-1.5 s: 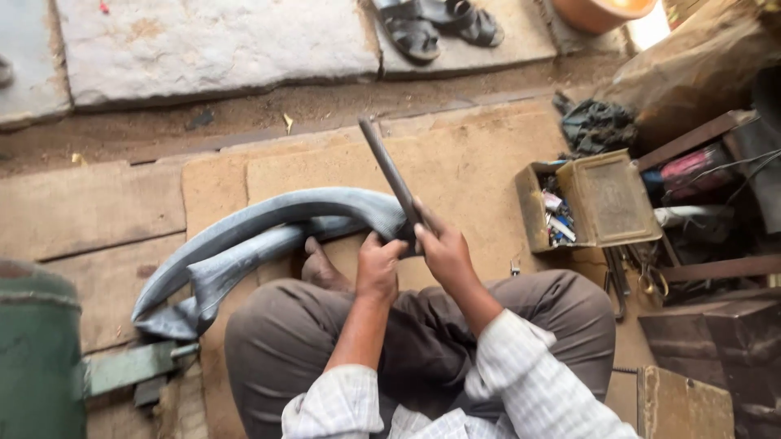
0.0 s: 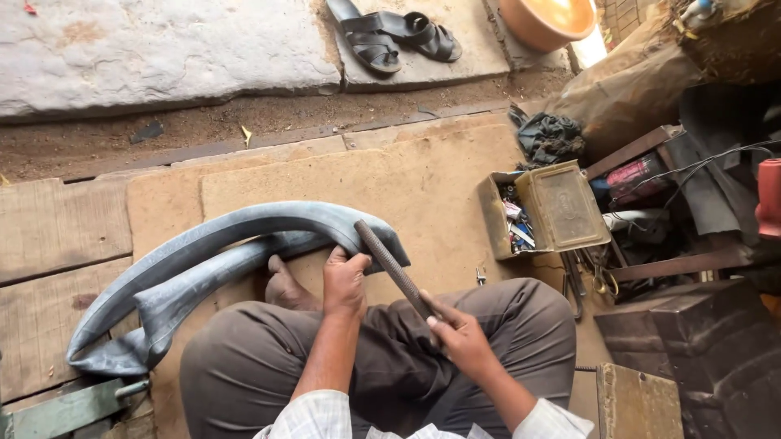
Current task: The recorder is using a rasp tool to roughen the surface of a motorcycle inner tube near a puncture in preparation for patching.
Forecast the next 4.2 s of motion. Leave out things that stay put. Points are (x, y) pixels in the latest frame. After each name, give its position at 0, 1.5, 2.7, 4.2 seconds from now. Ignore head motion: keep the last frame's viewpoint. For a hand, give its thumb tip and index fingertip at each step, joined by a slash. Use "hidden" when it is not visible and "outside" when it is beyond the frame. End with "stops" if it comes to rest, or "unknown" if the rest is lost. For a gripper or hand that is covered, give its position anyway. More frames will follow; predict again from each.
grey rubber inner tube: (244, 222) (213, 232) (219, 231) (234, 225)
long metal rasp: (397, 274) (396, 295) stops
left hand: (368, 254)/(367, 239) (341, 231)/(361, 233) (340, 233)/(361, 234) (333, 236)/(349, 230)
right hand: (426, 316)/(418, 288) (369, 248)/(365, 241) (410, 193)/(412, 212) (405, 261)/(402, 249)

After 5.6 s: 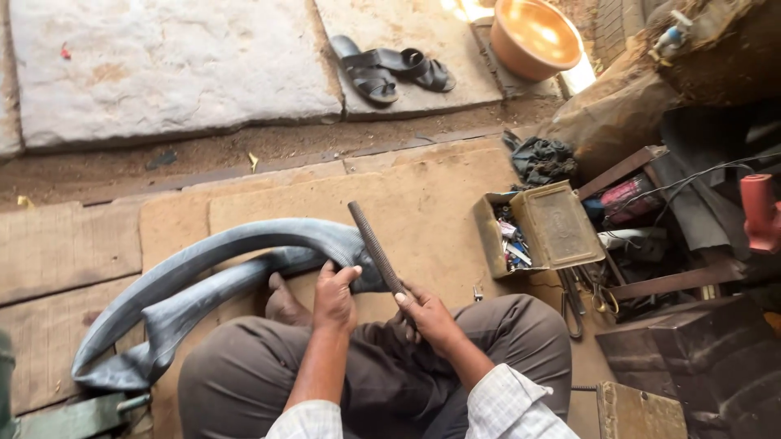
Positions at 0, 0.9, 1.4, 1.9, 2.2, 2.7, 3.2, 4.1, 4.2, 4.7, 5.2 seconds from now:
grey rubber inner tube: (232, 240) (237, 246) (224, 254) (209, 257) (205, 255) (206, 258) (206, 253) (216, 253) (222, 250) stops
long metal rasp: (378, 256) (370, 257) (381, 256) (375, 263) (388, 297) (378, 254) (354, 213) (459, 247) (498, 255) (517, 400) (509, 405)
right hand: (399, 294)/(396, 279) (388, 294)/(375, 289) (400, 296)/(391, 284) (403, 304)/(396, 278) (424, 338)/(414, 313) (413, 300)/(405, 280) (383, 263)/(376, 241) (408, 307)/(407, 316) (420, 308)/(415, 332) (455, 390)/(456, 376) (453, 399)/(452, 384)

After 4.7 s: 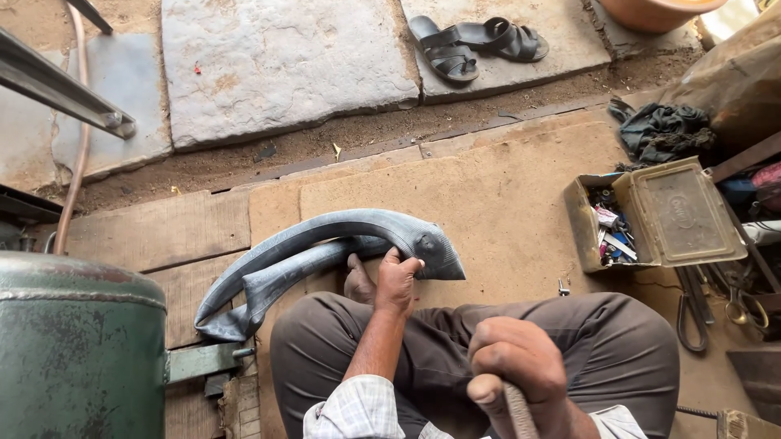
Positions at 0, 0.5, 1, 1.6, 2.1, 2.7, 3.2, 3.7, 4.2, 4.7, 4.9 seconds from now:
grey rubber inner tube: (315, 228) (313, 229) (309, 230) (301, 230) (297, 231) (297, 233) (295, 230) (307, 229) (299, 232) stops
long metal rasp: (521, 415) (512, 417) (462, 236) (441, 242) (450, 268) (458, 278) (458, 269) (435, 213) (411, 195) (421, 222) (420, 210)
right hand: (467, 389)/(485, 376) (461, 398)/(479, 383) (472, 295)/(467, 301) (463, 290)/(461, 278) (478, 313)/(474, 286) (486, 323)/(481, 300) (490, 317)/(483, 294) (461, 270)/(458, 248) (439, 254)/(436, 233) (448, 272)/(445, 249) (449, 262)/(447, 240)

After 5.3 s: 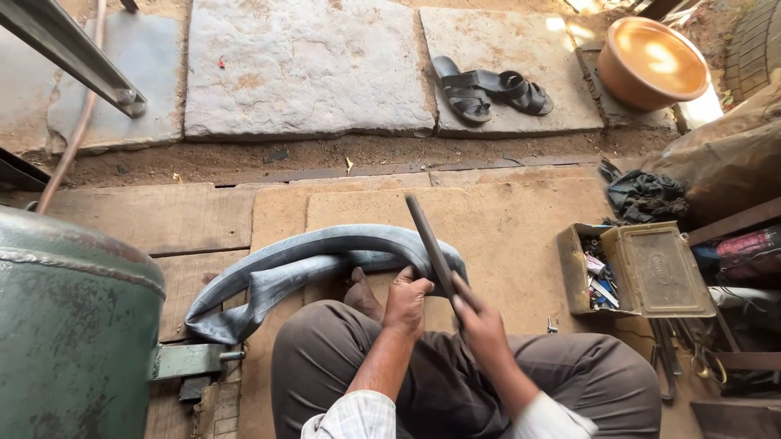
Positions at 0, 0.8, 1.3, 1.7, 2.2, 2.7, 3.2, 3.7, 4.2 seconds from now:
grey rubber inner tube: (311, 243) (312, 245) (313, 247) (311, 242) (313, 240) (310, 245) (322, 241) (345, 234) (412, 270)
long metal rasp: (433, 251) (435, 235) (430, 238) (457, 308) (462, 298) (445, 249) (437, 243) (495, 312) (497, 319)
left hand: (432, 282)/(434, 267) (430, 282)/(433, 267) (431, 287)/(434, 271) (430, 282)/(431, 265) (434, 282)/(436, 266) (435, 287)/(437, 270) (436, 291)/(439, 275) (449, 281)/(449, 276) (391, 254)/(381, 234)
right hand: (457, 303)/(454, 281) (458, 291)/(456, 268) (453, 289)/(450, 270) (484, 356)/(480, 332) (490, 347)/(485, 325) (469, 305)/(465, 282) (459, 293)/(460, 270) (500, 327)/(490, 328) (521, 332)/(515, 318)

